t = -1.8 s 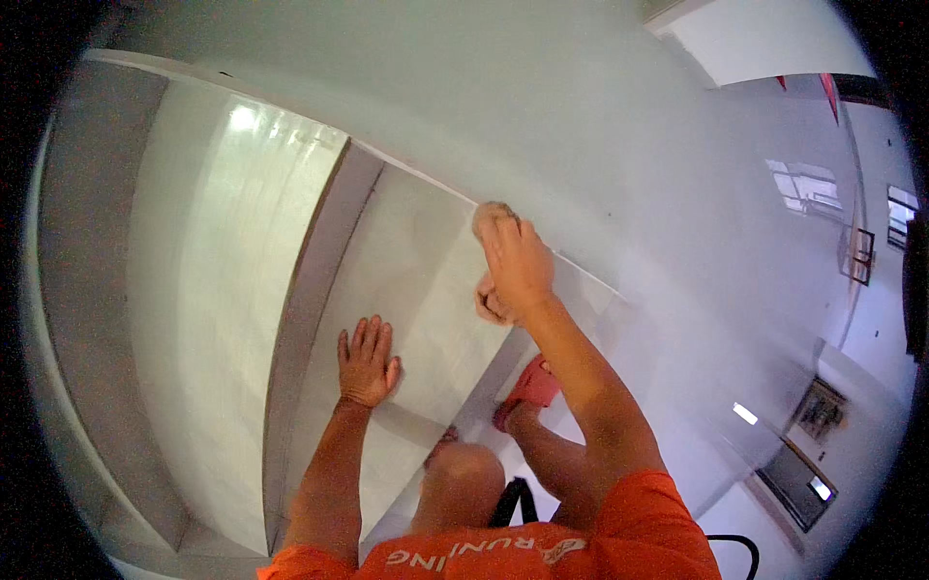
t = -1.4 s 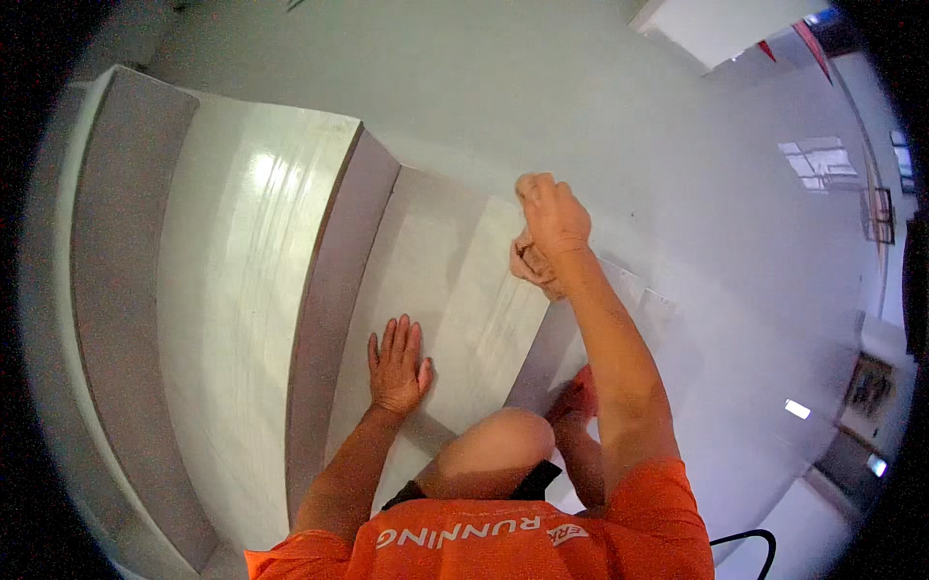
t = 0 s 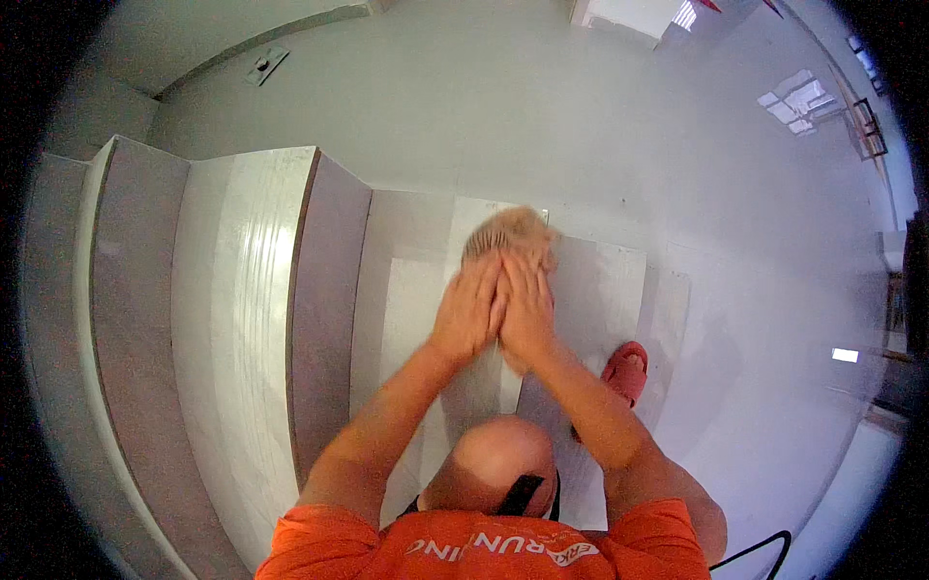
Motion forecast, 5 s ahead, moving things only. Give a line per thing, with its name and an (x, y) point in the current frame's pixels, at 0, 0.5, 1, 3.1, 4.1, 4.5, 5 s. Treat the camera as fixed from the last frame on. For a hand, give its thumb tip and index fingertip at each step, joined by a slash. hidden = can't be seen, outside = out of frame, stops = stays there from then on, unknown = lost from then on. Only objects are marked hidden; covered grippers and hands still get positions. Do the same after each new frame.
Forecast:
tan cleaning towel: (509, 254) (506, 283) (436, 282) (516, 203) (472, 215) (490, 203) (261, 238)
left hand: (501, 296)/(494, 258) (501, 331)/(497, 293) (433, 329)/(419, 297) (515, 232)/(521, 205) (465, 262)/(466, 230) (483, 220)/(479, 207) (294, 261)/(268, 222)
right hand: (499, 289)/(502, 254) (499, 330)/(501, 295) (447, 322)/(441, 290) (519, 231)/(526, 209) (478, 264)/(478, 228) (499, 218)/(502, 193) (319, 228)/(340, 224)

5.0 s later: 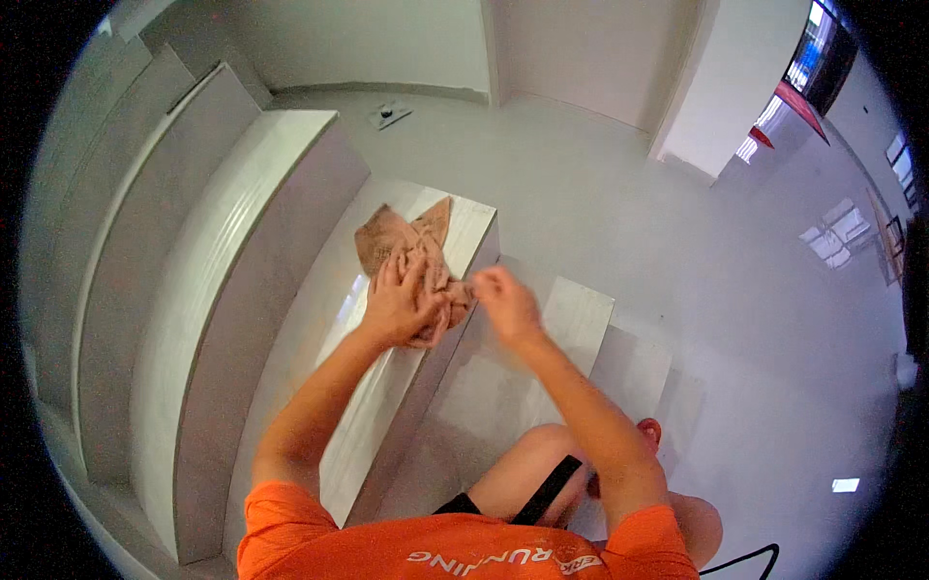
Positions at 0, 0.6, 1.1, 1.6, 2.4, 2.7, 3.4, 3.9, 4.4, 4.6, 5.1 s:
tan cleaning towel: (411, 261) (438, 225) (427, 230) (429, 233) (429, 232) (429, 235) (428, 231) (425, 232) (428, 227) stops
left hand: (432, 289)/(420, 252) (450, 257)/(442, 227) (443, 257)/(431, 222) (445, 258)/(433, 224) (446, 260)/(435, 226) (446, 262)/(435, 228) (445, 258)/(437, 225) (449, 253)/(438, 225) (451, 250)/(441, 224) (447, 248)/(437, 224) (446, 245)/(435, 219)
right hand: (474, 275)/(482, 277) (509, 225)/(513, 242) (497, 214)/(507, 235) (499, 216)/(510, 235) (495, 222)/(505, 242) (496, 221)/(503, 224) (492, 215)/(496, 208) (494, 218)/(491, 214) (500, 216)/(496, 209) (499, 216)/(496, 210) (493, 210)/(496, 206)

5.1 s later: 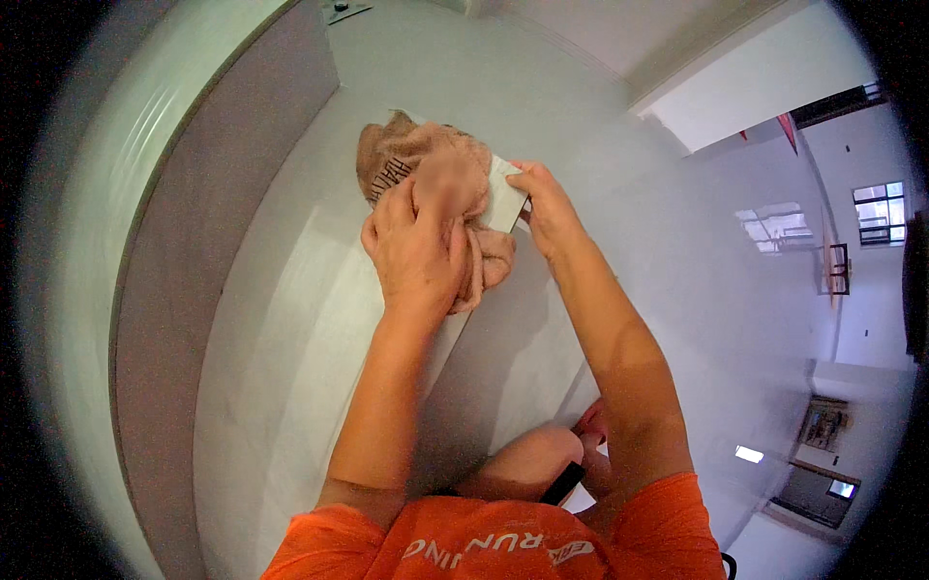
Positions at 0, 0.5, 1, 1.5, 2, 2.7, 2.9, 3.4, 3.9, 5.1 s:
tan cleaning towel: (433, 186) (480, 211) (547, 293) (571, 292) (575, 273) (546, 299) (571, 276) (554, 265) (564, 280) (542, 275)
left hand: (454, 217)/(443, 179) (519, 243)/(510, 224) (539, 317)/(546, 292) (563, 323)/(572, 300) (573, 278)/(580, 263) (530, 327)/(542, 305) (569, 294)/(569, 276) (552, 299)/(554, 281) (573, 267)/(578, 242) (531, 310)/(542, 283)
right hand: (508, 169)/(505, 160) (550, 289)/(547, 278) (545, 330)/(554, 306) (569, 336)/(573, 317) (574, 293)/(576, 281) (540, 330)/(548, 311) (570, 297)/(577, 276) (549, 306)/(557, 284) (579, 267)/(590, 248) (539, 310)/(548, 288)

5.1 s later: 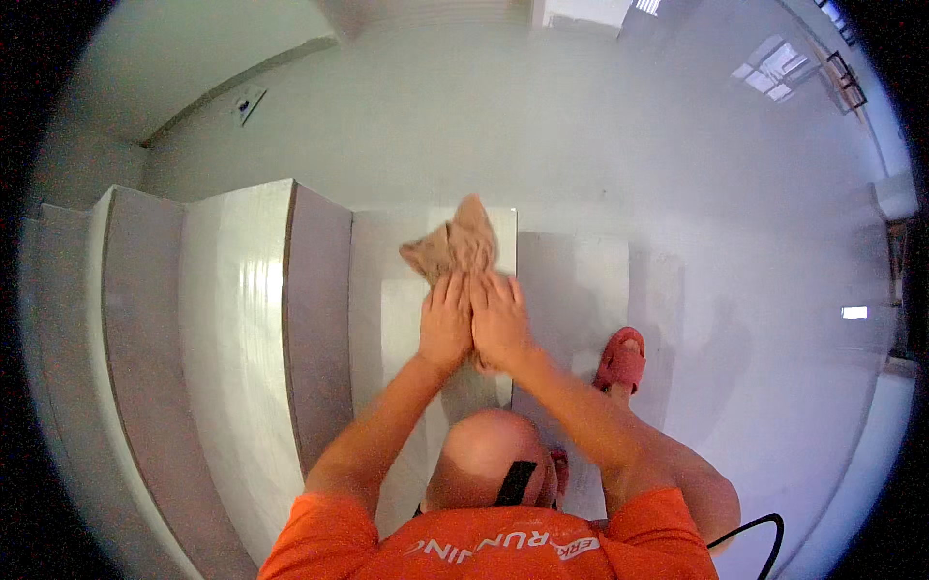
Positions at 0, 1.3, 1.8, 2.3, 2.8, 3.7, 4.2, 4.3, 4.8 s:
tan cleaning towel: (460, 261) (504, 221) (482, 314) (266, 320) (285, 224) (281, 284) (280, 190) (285, 188) (267, 315)
left hand: (471, 303)/(467, 268) (513, 227)/(511, 196) (466, 293)/(458, 279) (298, 358)/(284, 323) (300, 258)/(298, 224) (299, 343)/(294, 309) (295, 215)/(294, 184) (300, 198)/(301, 171) (294, 370)/(281, 337)
right hand: (474, 301)/(474, 271) (518, 224)/(522, 192) (476, 294)/(471, 274) (300, 354)/(288, 328) (302, 275)/(295, 235) (306, 358)/(299, 325) (295, 227)/(294, 192) (301, 214)/(301, 185) (305, 381)/(291, 348)

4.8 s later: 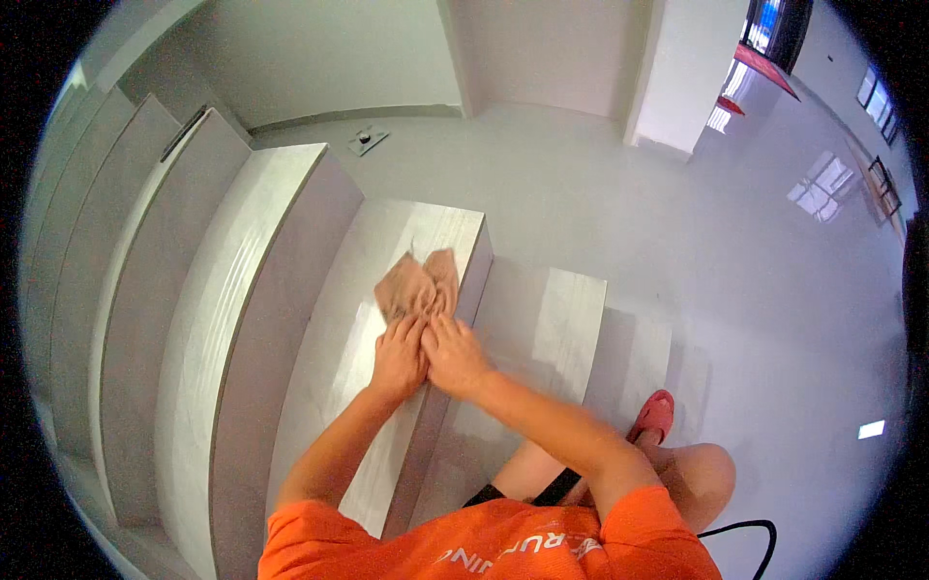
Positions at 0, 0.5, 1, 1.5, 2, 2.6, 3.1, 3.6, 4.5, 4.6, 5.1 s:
tan cleaning towel: (420, 291) (435, 262) (452, 220) (446, 230) (345, 396) (336, 317) (349, 309) (516, 385) (466, 309) (467, 298) (461, 319)
left hand: (424, 340)/(422, 313) (442, 299)/(440, 271) (461, 242)/(461, 219) (459, 252)/(456, 230) (367, 439)/(356, 411) (347, 334)/(337, 314) (356, 320)/(350, 296) (551, 399)/(544, 361) (479, 350)/(476, 311) (479, 343)/(476, 305) (477, 357)/(473, 322)
right hand: (430, 350)/(428, 323) (447, 308)/(447, 279) (469, 248)/(467, 229) (464, 261)/(462, 242) (374, 444)/(362, 415) (350, 341)/(345, 315) (362, 336)/(361, 313) (556, 408)/(553, 377) (485, 354)/(485, 329) (486, 344)/(487, 320) (489, 358)/(484, 328)

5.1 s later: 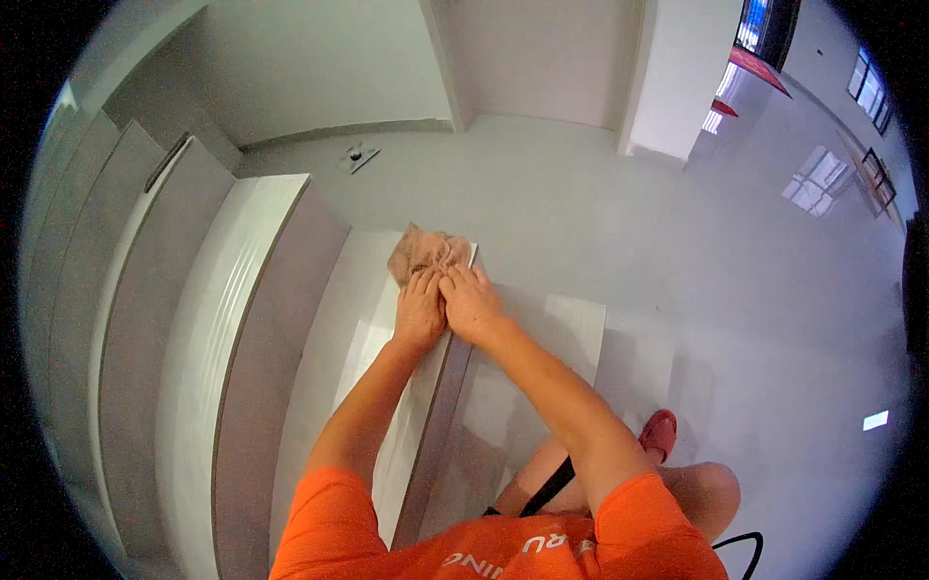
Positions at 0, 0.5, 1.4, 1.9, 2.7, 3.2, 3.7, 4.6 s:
tan cleaning towel: (430, 258) (393, 357) (434, 245) (375, 393) (445, 249) (564, 354) (593, 336) (678, 424)
left hand: (442, 286)/(439, 262) (406, 403)/(402, 374) (448, 264)/(446, 242) (396, 444)/(386, 414) (448, 261)/(445, 239) (574, 389)/(573, 364) (601, 370)/(604, 343) (686, 401)/(691, 388)
right hand: (449, 284)/(446, 265) (411, 405)/(410, 388) (453, 266)/(451, 253) (403, 442)/(395, 423) (457, 267)/(453, 250) (582, 385)/(583, 374) (611, 362)/(612, 353) (690, 407)/(696, 394)

